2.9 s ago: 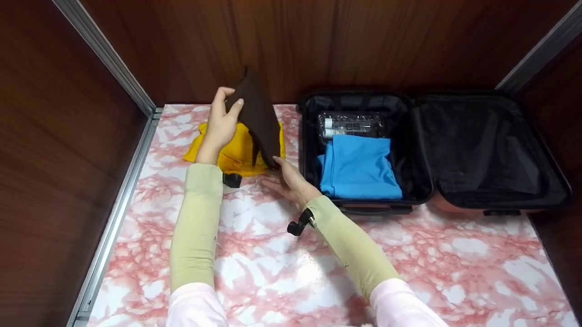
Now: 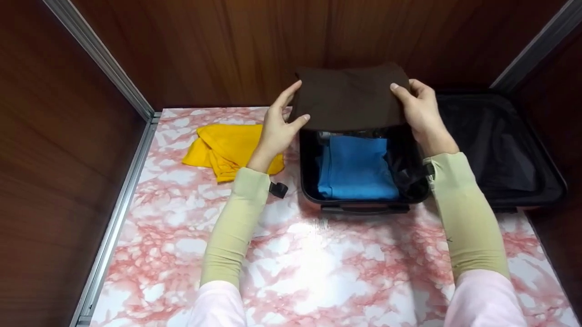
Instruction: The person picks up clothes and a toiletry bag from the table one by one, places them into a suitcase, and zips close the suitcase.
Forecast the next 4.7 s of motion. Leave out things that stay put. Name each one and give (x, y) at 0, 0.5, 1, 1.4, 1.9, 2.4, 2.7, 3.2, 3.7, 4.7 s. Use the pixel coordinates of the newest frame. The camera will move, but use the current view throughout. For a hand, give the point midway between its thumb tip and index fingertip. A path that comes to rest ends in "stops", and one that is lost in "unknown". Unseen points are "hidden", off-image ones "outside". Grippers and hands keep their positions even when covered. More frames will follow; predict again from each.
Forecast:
folded dark brown garment: (350, 98) (351, 111) (356, 127) (363, 130) (367, 140) (366, 151) (366, 156) (362, 166) (359, 167) (358, 168)
left hand: (309, 97) (313, 109) (320, 126) (325, 130) (330, 140) (332, 150) (334, 155) (332, 166) (329, 172) (327, 174)
right hand: (396, 85) (395, 98) (399, 114) (407, 119) (409, 130) (408, 140) (408, 146) (403, 156) (403, 161) (400, 166)

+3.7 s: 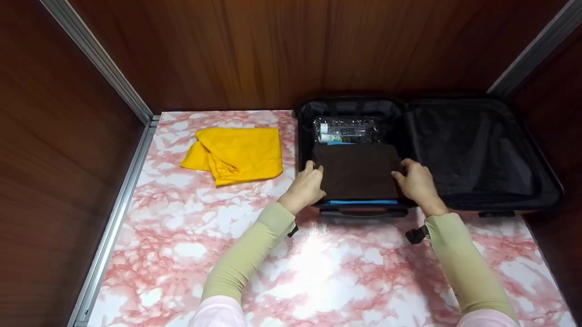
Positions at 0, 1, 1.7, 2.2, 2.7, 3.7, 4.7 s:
left hand: (328, 176) (326, 178) (329, 177) (331, 164) (318, 153) (255, 153) unknown
right hand: (401, 165) (399, 170) (401, 164) (398, 153) (391, 148) (357, 142) unknown

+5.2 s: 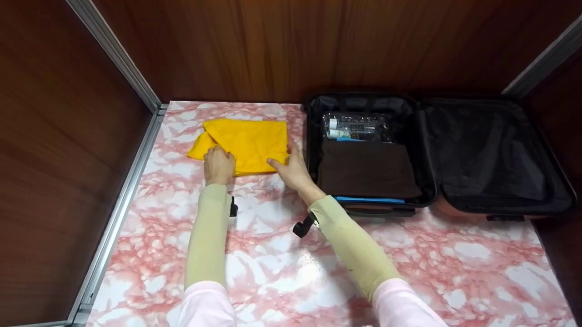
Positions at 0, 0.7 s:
left hand: (233, 152) (194, 159)
right hand: (284, 146) (280, 158)

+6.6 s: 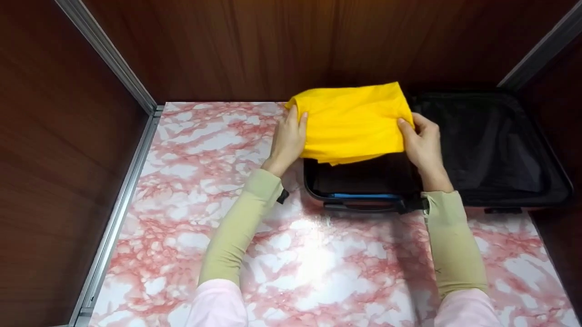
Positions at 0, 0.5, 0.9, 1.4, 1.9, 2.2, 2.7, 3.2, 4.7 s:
folded yellow garment: (351, 124) (367, 143) (367, 153) (365, 159) stops
left hand: (308, 109) (320, 124) (325, 136) (327, 148) (337, 158) (335, 160) (334, 162) (334, 162) (312, 143)
right hand: (402, 114) (419, 133) (419, 147) (419, 157) (411, 160) (406, 164) (401, 166) (401, 167) (454, 147)

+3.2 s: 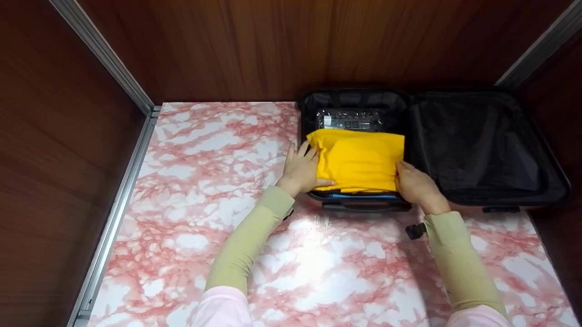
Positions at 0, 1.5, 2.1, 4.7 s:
left hand: (333, 162) (311, 143) (306, 153) (310, 159)
right hand: (400, 166) (453, 146) (510, 174) (541, 164)

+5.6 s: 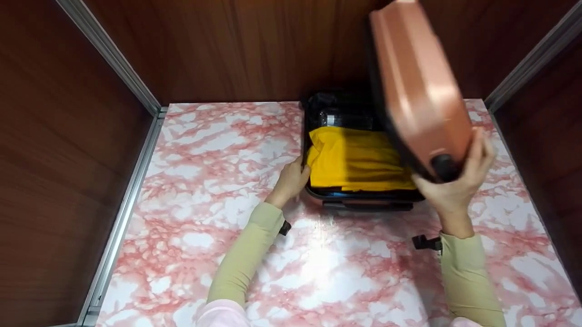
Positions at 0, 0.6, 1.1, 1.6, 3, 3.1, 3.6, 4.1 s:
rose-gold hard-shell suitcase: (391, 127) (382, 126) (376, 130) stops
left hand: (313, 157) (314, 158) (312, 161) (312, 159) (307, 156) (306, 157) (324, 144) (351, 165)
right hand: (450, 145) (394, 158) (372, 172) (365, 180) (444, 166) (444, 168) (444, 179) (449, 180)

